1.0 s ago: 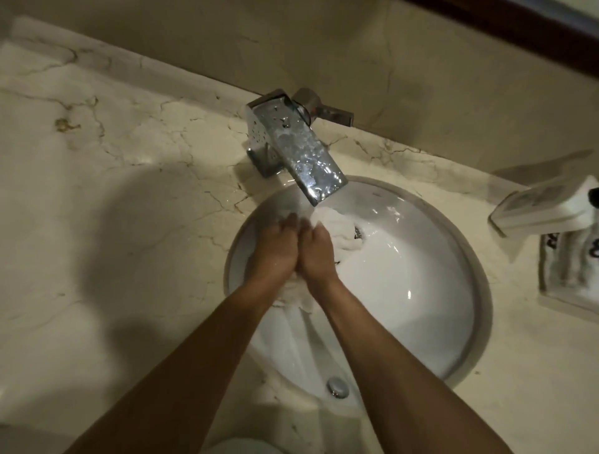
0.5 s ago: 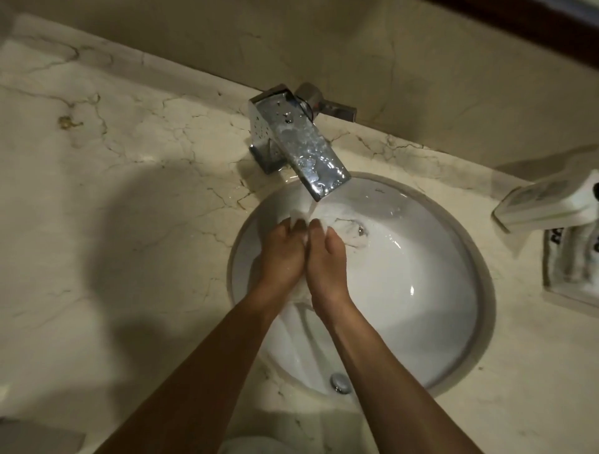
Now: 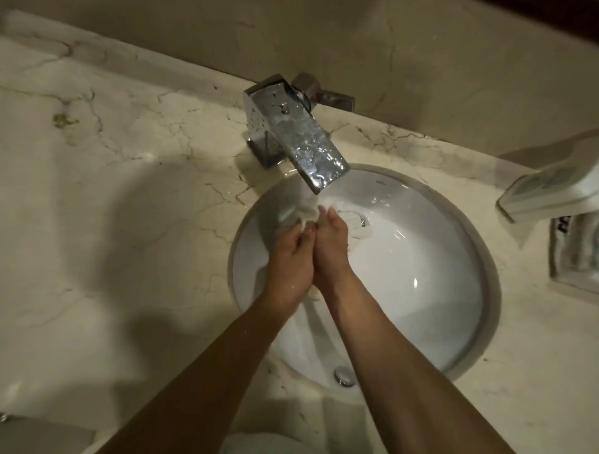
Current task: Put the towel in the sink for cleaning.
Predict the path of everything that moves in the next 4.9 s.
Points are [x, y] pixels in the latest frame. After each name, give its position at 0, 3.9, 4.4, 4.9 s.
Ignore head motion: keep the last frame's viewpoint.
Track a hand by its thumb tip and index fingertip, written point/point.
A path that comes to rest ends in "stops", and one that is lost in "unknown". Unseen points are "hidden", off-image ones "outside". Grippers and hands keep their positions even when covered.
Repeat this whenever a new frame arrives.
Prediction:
wet white towel with dark logo: [310, 267] [296, 265] [302, 265] [309, 265]
right hand: [319, 208]/[303, 211] [308, 217]/[295, 222] unknown

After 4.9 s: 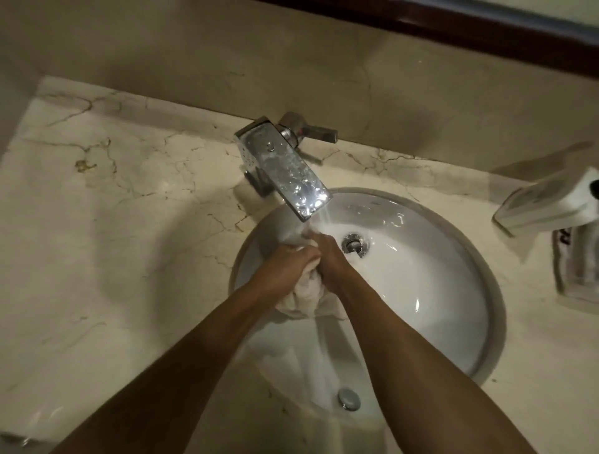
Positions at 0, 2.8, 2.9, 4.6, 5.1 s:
right hand: [306, 235]/[293, 248] [304, 223]/[294, 232] [316, 217]/[306, 231] [313, 213]/[310, 225] unknown

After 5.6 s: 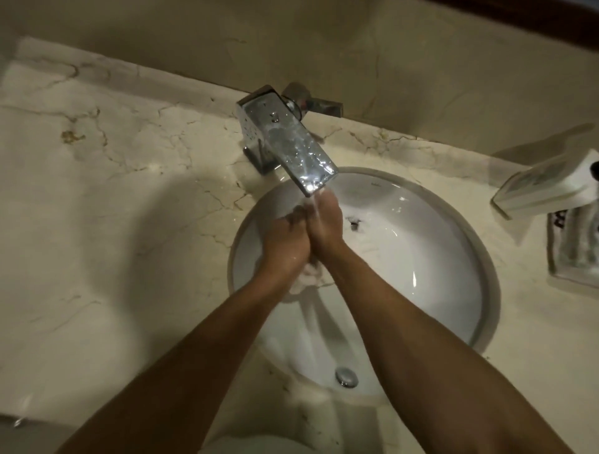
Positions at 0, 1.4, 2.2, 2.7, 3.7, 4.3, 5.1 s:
wet white towel with dark logo: [311, 271] [310, 252] [312, 249] [313, 266] [316, 260] [316, 283] [302, 266]
left hand: [298, 213]/[311, 229] [293, 217]/[297, 209] [276, 230]/[273, 226] [320, 208]/[324, 215] [317, 219]/[333, 223] [283, 202]/[279, 238] [314, 179]/[319, 200]
right hand: [308, 193]/[303, 205] [343, 232]/[321, 234] [347, 224]/[342, 220] [319, 206]/[315, 213] [325, 208]/[317, 208] [348, 270]/[345, 274] [319, 198]/[307, 202]

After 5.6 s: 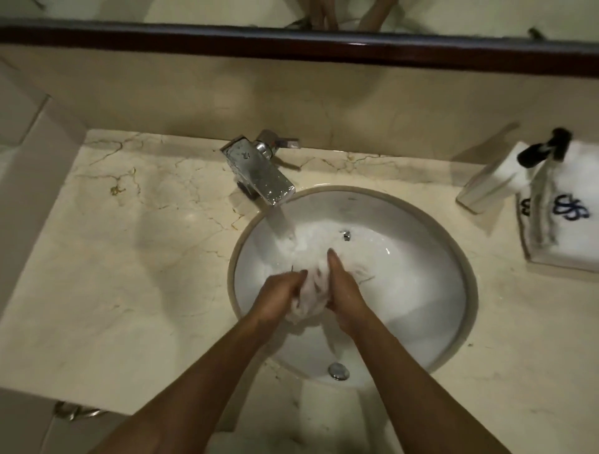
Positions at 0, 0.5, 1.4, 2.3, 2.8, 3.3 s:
wet white towel with dark logo: [311, 287] [308, 309] [314, 264] [281, 271] [291, 269] [289, 270]
left hand: [305, 273]/[314, 290] [300, 321]/[292, 307] [289, 235]/[290, 230] [277, 217]/[287, 216] unknown
right hand: [324, 246]/[304, 271] [331, 334]/[329, 334] [346, 272]/[345, 258] [273, 210]/[268, 217] [281, 217]/[274, 222] [291, 235]/[295, 236]

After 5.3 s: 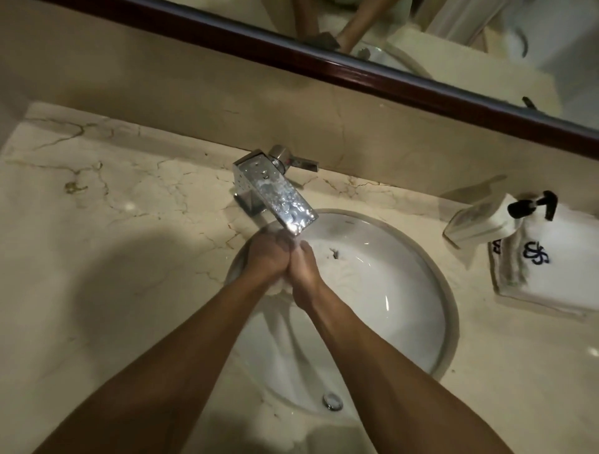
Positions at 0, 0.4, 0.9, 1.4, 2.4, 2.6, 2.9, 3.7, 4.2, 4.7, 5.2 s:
wet white towel with dark logo: [284, 282] [286, 288] [290, 292] [293, 295] [296, 315] [300, 304] [293, 286] [295, 294] [295, 299] [293, 309] [295, 306]
left hand: [286, 241]/[284, 246] [285, 248]/[287, 257] [293, 243]/[293, 247] [290, 233]/[295, 241] [279, 283]/[281, 302] [246, 266]/[255, 276] [271, 266]/[269, 257] unknown
right hand: [290, 237]/[277, 249] [294, 257]/[280, 272] [304, 244]/[295, 255] [301, 230]/[284, 237] [298, 290]/[304, 312] [341, 276]/[320, 267] [308, 255]/[294, 271] unknown

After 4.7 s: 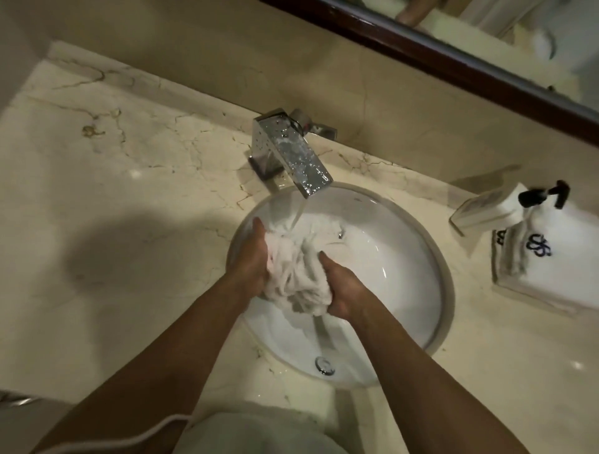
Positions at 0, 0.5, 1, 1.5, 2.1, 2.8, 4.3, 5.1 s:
wet white towel with dark logo: [296, 273] [299, 271] [297, 263] [292, 259] [301, 247] [302, 257] [304, 268] [295, 256]
left hand: [259, 212]/[272, 228] [299, 213]/[316, 239] [308, 211]/[303, 219] [270, 235]/[275, 228] [295, 220]/[302, 226] [289, 222]/[291, 238] [315, 207]/[315, 234] [288, 221]/[289, 228]
right hand: [324, 244]/[291, 263] [312, 237]/[291, 250] [308, 205]/[292, 214] [311, 244]/[296, 242] [312, 205]/[292, 220] [300, 204]/[289, 212] [314, 226]/[300, 242] [320, 224]/[317, 237]

